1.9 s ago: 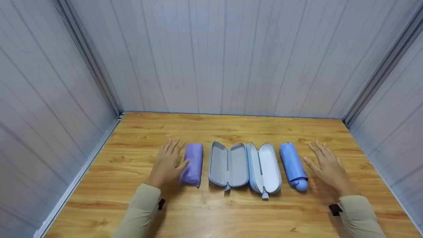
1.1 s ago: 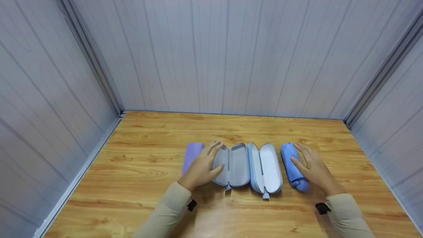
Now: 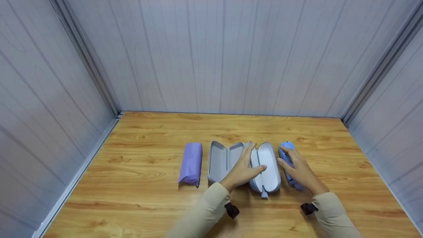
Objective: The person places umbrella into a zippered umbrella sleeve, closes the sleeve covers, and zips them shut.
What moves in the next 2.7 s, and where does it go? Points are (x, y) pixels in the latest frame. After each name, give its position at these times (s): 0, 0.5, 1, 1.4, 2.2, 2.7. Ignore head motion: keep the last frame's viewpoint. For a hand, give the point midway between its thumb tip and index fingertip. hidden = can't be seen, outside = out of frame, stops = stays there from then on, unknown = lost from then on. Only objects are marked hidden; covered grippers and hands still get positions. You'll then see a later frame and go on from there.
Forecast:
gray zippered umbrella case: (227, 165) (227, 165) (224, 164) (221, 163) stops
left hand: (259, 151) (258, 150) (256, 152) (252, 154) stops

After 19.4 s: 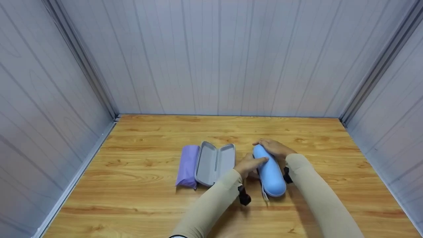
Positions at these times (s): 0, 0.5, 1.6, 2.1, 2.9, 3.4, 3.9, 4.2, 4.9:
right hand: (254, 141) (252, 142) (257, 140) (260, 141) (261, 143) (263, 143) (267, 145) (266, 145) (270, 148)

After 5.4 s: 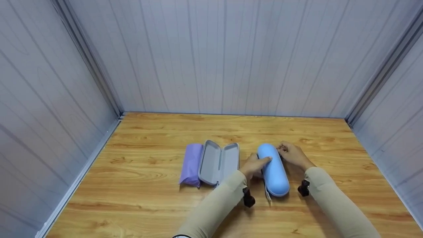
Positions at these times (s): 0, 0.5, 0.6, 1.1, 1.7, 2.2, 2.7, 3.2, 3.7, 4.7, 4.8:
right hand: (275, 149) (275, 150) (276, 151) (278, 155) (279, 156) (281, 161) (282, 165) stops

